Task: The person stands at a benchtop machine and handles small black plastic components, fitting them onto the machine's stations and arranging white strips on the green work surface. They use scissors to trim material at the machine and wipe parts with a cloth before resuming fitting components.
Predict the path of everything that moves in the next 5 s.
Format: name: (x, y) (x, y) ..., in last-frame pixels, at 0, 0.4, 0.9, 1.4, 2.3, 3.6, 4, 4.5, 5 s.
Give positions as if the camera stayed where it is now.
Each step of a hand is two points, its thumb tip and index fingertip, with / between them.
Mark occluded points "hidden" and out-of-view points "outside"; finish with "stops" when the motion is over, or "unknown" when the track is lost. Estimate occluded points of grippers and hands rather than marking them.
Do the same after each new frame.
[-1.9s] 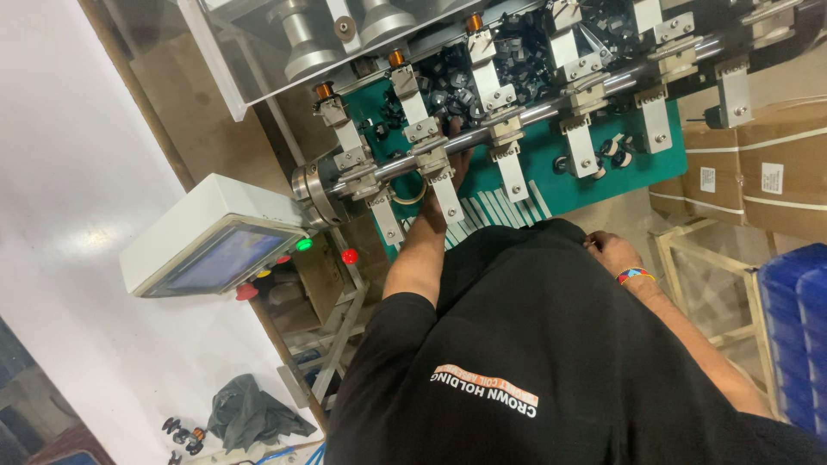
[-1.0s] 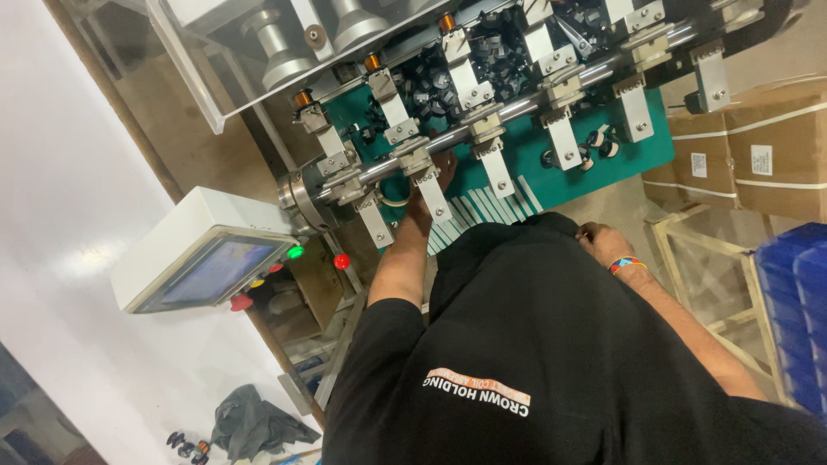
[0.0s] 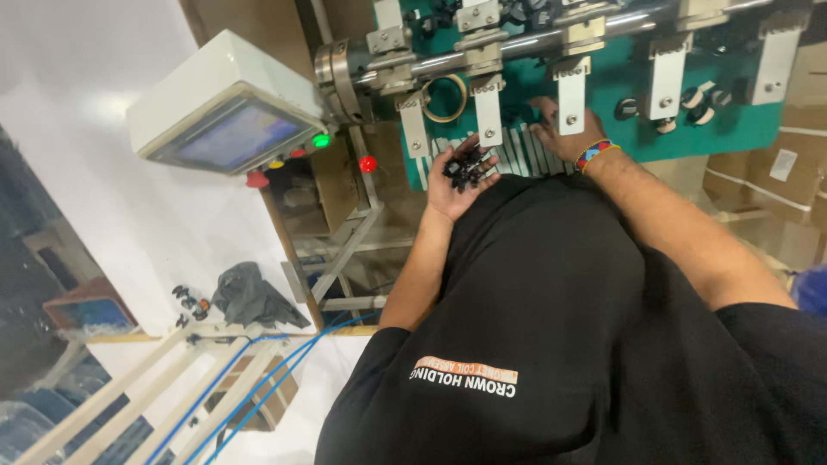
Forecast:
handful of black plastic bobbins: (465, 168) (474, 180) (608, 161) (693, 180) (659, 183) (634, 180) (617, 181) (582, 189) (559, 170)
black plastic bobbin: hidden hidden (646, 135) (774, 113) (823, 90) stops
black plastic bobbin: hidden hidden hidden hidden (739, 157) (738, 110) (747, 110) stops
black plastic bobbin: hidden hidden hidden hidden hidden (683, 167) (675, 162) (649, 123) (654, 124)
left hand: (448, 142)/(479, 131) (463, 155)/(489, 142) (640, 134)/(637, 152) (718, 157)/(725, 141) (683, 159)/(686, 136) (653, 158)/(648, 145) (629, 147)/(628, 144) (587, 155)/(595, 152) (584, 166)/(576, 143)
right hand: (532, 129)/(533, 104) (511, 116)/(506, 92) (641, 157)/(638, 117) (763, 126)/(752, 113) (723, 150)/(719, 137) (724, 103)/(700, 106) (647, 169)/(649, 137) (637, 122)/(628, 111) (605, 147)/(590, 139)

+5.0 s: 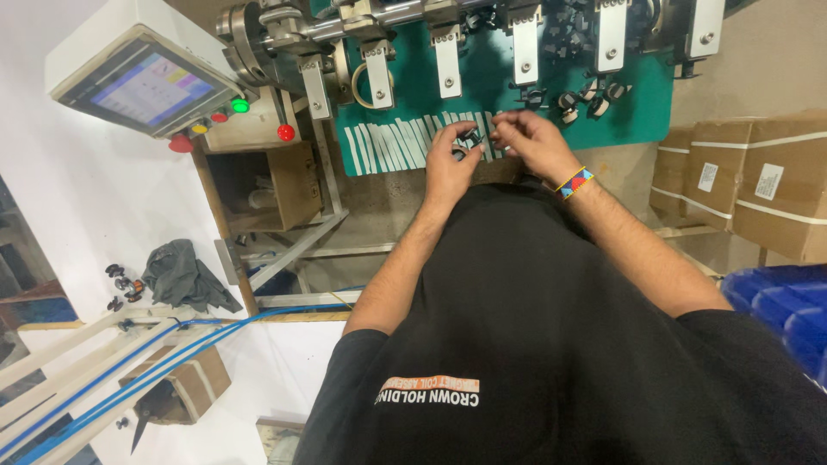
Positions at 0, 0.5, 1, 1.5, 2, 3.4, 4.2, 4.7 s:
bunch of taped black coils: (585, 98) (585, 98) (585, 98) (585, 98) (585, 98) (585, 98) (595, 93) (552, 86)
handful of black plastic bobbins: (463, 146) (432, 175) (420, 171) hidden hidden hidden hidden hidden
black plastic bobbin: (472, 138) (462, 113) (462, 109) (437, 110) stops
black plastic bobbin: hidden hidden (428, 150) (413, 131) (405, 116) hidden hidden hidden
black plastic bobbin: hidden hidden hidden (385, 171) (369, 152) (346, 130) hidden hidden
left hand: (484, 142)/(476, 119) (443, 150)/(442, 133) (421, 140)/(428, 143) (382, 139)/(396, 146) (380, 155)/(372, 135) (369, 175)/(370, 158) (377, 199)/(381, 211) (427, 206)/(425, 209)
right hand: (505, 126)/(497, 123) (472, 122)/(466, 113) (457, 123)/(456, 116) (416, 142)/(415, 130) (403, 121)/(401, 121) (342, 151)/(342, 145) (560, 83)/(604, 57) (526, 111)/(528, 84)

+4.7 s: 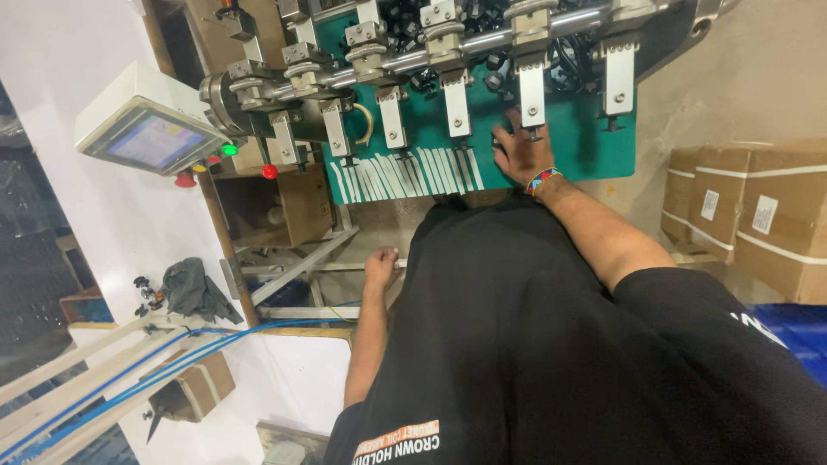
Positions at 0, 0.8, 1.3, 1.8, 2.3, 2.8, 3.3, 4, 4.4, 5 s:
dark grey cloth: (194, 292) (194, 292) (194, 292) (194, 292) (194, 292) (194, 292) (194, 292) (185, 305) (375, 285) (360, 235)
bunch of taped black coils: (517, 125) (548, 128) (545, 129) (534, 131) (373, 272) (304, 378) (284, 387) stops
left hand: (402, 236)/(402, 238) (431, 277)/(433, 273) (436, 290)/(428, 287) (415, 295)/(412, 297) (385, 337)/(387, 339) (366, 364)/(365, 357) (234, 294)/(208, 296) (194, 293)/(188, 287) (370, 296)/(374, 279) (327, 238)/(353, 212)
right hand: (490, 150)/(490, 125) (533, 150)/(535, 130) (531, 145)/(535, 129) (509, 118)/(510, 117) (345, 289)/(350, 278) (304, 400)/(283, 396) (397, 215)/(408, 190) (389, 248)/(392, 235) (326, 275)/(321, 274) (351, 300)/(331, 271)

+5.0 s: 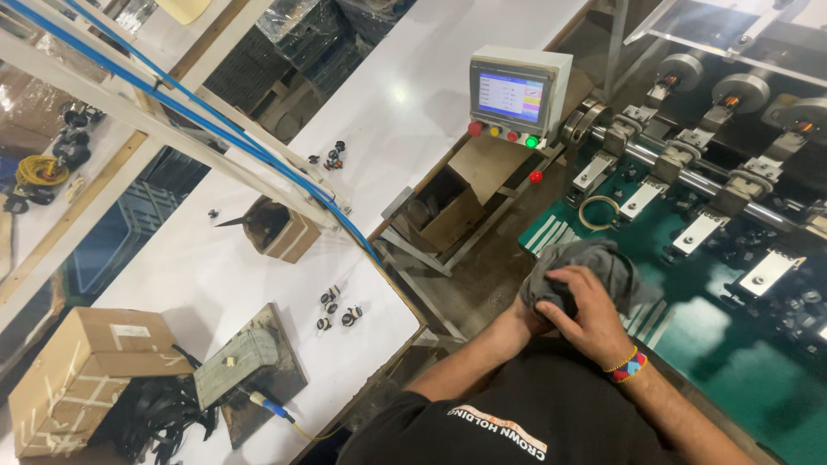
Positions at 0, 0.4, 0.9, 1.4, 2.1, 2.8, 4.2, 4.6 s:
dark grey cloth: (584, 275) (647, 279) (728, 267) (738, 313) (641, 259) (651, 271) (686, 287) (718, 283)
left hand: (548, 253)/(589, 258) (610, 274)/(655, 252) (665, 320)/(727, 267) (735, 404)/(760, 326) (667, 310)/(619, 225) (654, 262)/(648, 248) (674, 275)/(684, 271) (679, 305)/(713, 294)
right hand: (544, 304)/(551, 272) (658, 324)/(651, 264) (706, 328)/(771, 257) (795, 319)/(793, 302) (705, 296)/(672, 251) (651, 319)/(635, 284) (666, 295)/(659, 276) (695, 297)/(692, 282)

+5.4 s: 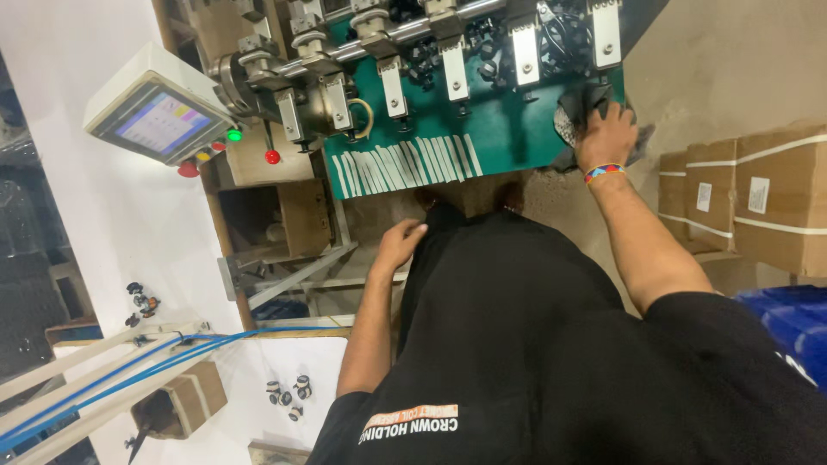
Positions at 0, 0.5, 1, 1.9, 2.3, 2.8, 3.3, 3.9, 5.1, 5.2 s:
dark grey cloth: (592, 123) (550, 153) (590, 133) (540, 152) (593, 134) (535, 130) (505, 117) (511, 170) (154, 288) (175, 288)
left hand: (427, 225)/(419, 218) (420, 263)/(414, 272) (410, 260)/(408, 269) (410, 261)/(412, 266) (409, 255)/(413, 260) (401, 267)/(406, 274) (394, 273)/(396, 278) (417, 219)/(413, 212) (144, 272)/(128, 281) (157, 284)/(149, 312)
right hand: (580, 118)/(592, 102) (526, 163)/(513, 145) (557, 121)/(550, 93) (520, 155)/(503, 134) (577, 133)/(575, 109) (488, 126)/(475, 109) (473, 114)/(460, 111) (496, 187)/(478, 171) (436, 200)/(440, 195) (432, 201)/(437, 194)

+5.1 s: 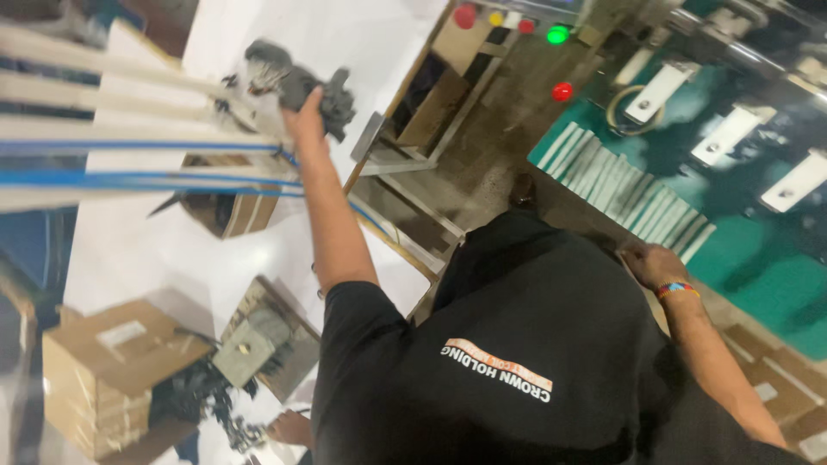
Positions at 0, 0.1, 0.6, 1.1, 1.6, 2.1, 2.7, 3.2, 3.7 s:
dark grey cloth: (301, 88) (308, 98) (314, 104) stops
roll of masking tape: hidden hidden (639, 110) (649, 160) (691, 289) (729, 344) (744, 333) (714, 324) (719, 333)
strip of masking tape: hidden hidden hidden hidden hidden (745, 317) (754, 302) (762, 299) (762, 295)
left hand: (318, 73)/(288, 62) (308, 87)/(273, 102) (530, 184)/(533, 171) (565, 180)/(567, 166) (683, 293)/(692, 272) (785, 311)/(796, 296) (794, 285)/(808, 275) (795, 292)/outside (728, 320)/(729, 299)
right hand: (616, 249)/(618, 244) (612, 246)/(616, 241) (645, 150)/(652, 114) (629, 171)/(640, 170) (668, 293)/(680, 287) (756, 335)/(718, 331) (780, 316)/(736, 314) (729, 314)/(700, 314) (734, 321)/(717, 316)

